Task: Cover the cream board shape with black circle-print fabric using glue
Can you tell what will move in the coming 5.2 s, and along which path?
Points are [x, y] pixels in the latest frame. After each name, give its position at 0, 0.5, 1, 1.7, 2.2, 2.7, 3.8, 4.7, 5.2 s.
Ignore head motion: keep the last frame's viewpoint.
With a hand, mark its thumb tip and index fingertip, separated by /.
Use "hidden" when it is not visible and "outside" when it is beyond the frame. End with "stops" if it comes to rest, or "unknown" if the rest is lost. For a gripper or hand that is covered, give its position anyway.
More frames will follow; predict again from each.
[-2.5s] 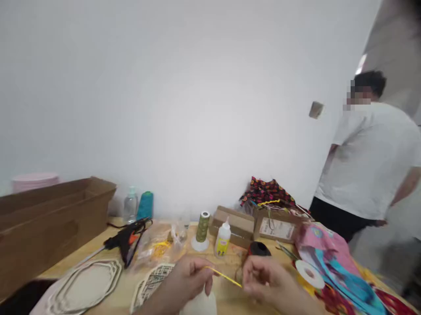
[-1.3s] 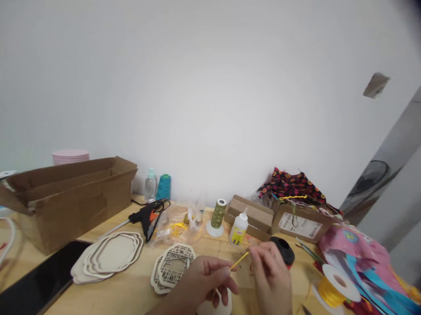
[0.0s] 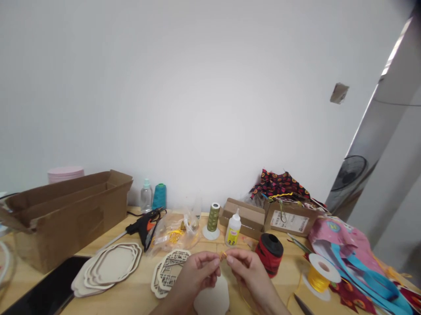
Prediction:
yellow cord: [223, 255] [221, 254] [220, 255] [217, 260] [222, 252] [215, 256] [216, 251] [221, 258] [225, 258]
left hand: [222, 258]/[221, 260] [222, 255]/[222, 267] [222, 259]/[220, 259] [218, 253]/[215, 252] [220, 256]/[216, 254] [216, 250]/[213, 250] [222, 257]/[217, 272] [221, 258]/[215, 276] [226, 262]/[225, 276]
right hand: [227, 256]/[224, 256] [222, 259]/[222, 256] [222, 259]/[222, 259] [216, 265]/[215, 274] [228, 249]/[219, 269] [217, 263]/[212, 281] [215, 264]/[221, 286] [217, 265]/[212, 281] [215, 269]/[212, 288]

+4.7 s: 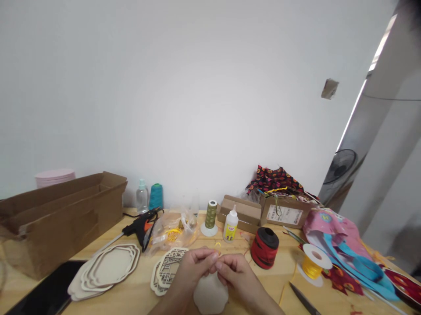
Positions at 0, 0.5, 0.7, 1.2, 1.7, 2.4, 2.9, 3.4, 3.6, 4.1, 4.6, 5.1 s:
left hand: [219, 254]/[214, 272] [224, 258]/[223, 271] [220, 252]/[220, 264] [218, 251]/[221, 253] [218, 251]/[221, 260] [221, 255]/[226, 265] [217, 250]/[218, 263] [218, 252]/[218, 263] [211, 242]/[215, 249] [215, 246]/[211, 264] [220, 254]/[222, 259] [219, 253]/[220, 264]
right hand: [215, 261]/[210, 277] [213, 265]/[211, 283] [216, 261]/[214, 270] [221, 253]/[217, 255] [219, 255]/[215, 267] [220, 260]/[216, 282] [214, 266]/[209, 264] [214, 260]/[210, 273] [216, 255]/[215, 270] [218, 253]/[217, 264] [216, 258]/[218, 275] [215, 259]/[213, 271]

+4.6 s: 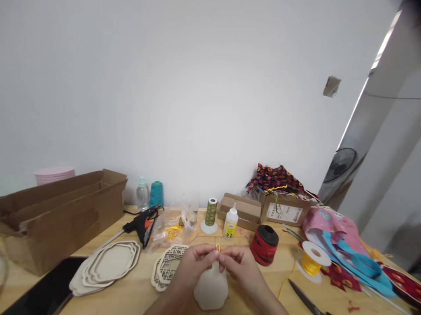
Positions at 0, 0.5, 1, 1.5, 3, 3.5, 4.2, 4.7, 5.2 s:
left hand: [220, 251]/[222, 256] [220, 250]/[220, 261] [219, 251]/[220, 255] [217, 249]/[218, 251] [219, 251]/[219, 254] [220, 250]/[220, 258] [211, 238]/[213, 244] [209, 239]/[210, 251] [215, 257]/[220, 254]
right hand: [217, 255]/[218, 271] [216, 256]/[213, 268] [216, 256]/[214, 271] [223, 247]/[222, 249] [217, 255]/[215, 263] [216, 258]/[212, 262] [218, 253]/[216, 258] [223, 254]/[217, 259] [222, 260]/[215, 262]

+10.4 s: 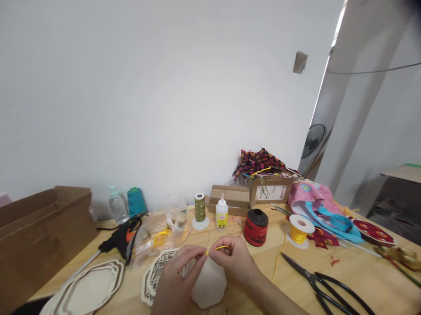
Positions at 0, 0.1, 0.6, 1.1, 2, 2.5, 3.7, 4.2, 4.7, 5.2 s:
yellow cord: [214, 250] [218, 249] [217, 250] [210, 251] [206, 255] [210, 251] [210, 253] [213, 253] stops
left hand: [205, 257]/[207, 254] [200, 253]/[203, 249] [205, 259]/[212, 258] [206, 255]/[207, 256] [204, 254]/[200, 265] [204, 256]/[203, 243] [203, 260]/[210, 257] [203, 259]/[211, 255] [206, 259]/[208, 257] [204, 260]/[210, 258]

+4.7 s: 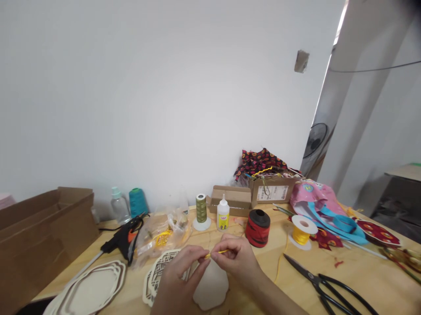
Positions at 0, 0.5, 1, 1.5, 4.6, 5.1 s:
yellow cord: [214, 254] [215, 254] [215, 253] [216, 253] [211, 273] [210, 265]
left hand: [207, 260]/[210, 258] [206, 262]/[212, 259] [205, 262]/[211, 258] [205, 259]/[212, 257] [214, 267]/[214, 275] [210, 263]/[211, 271]

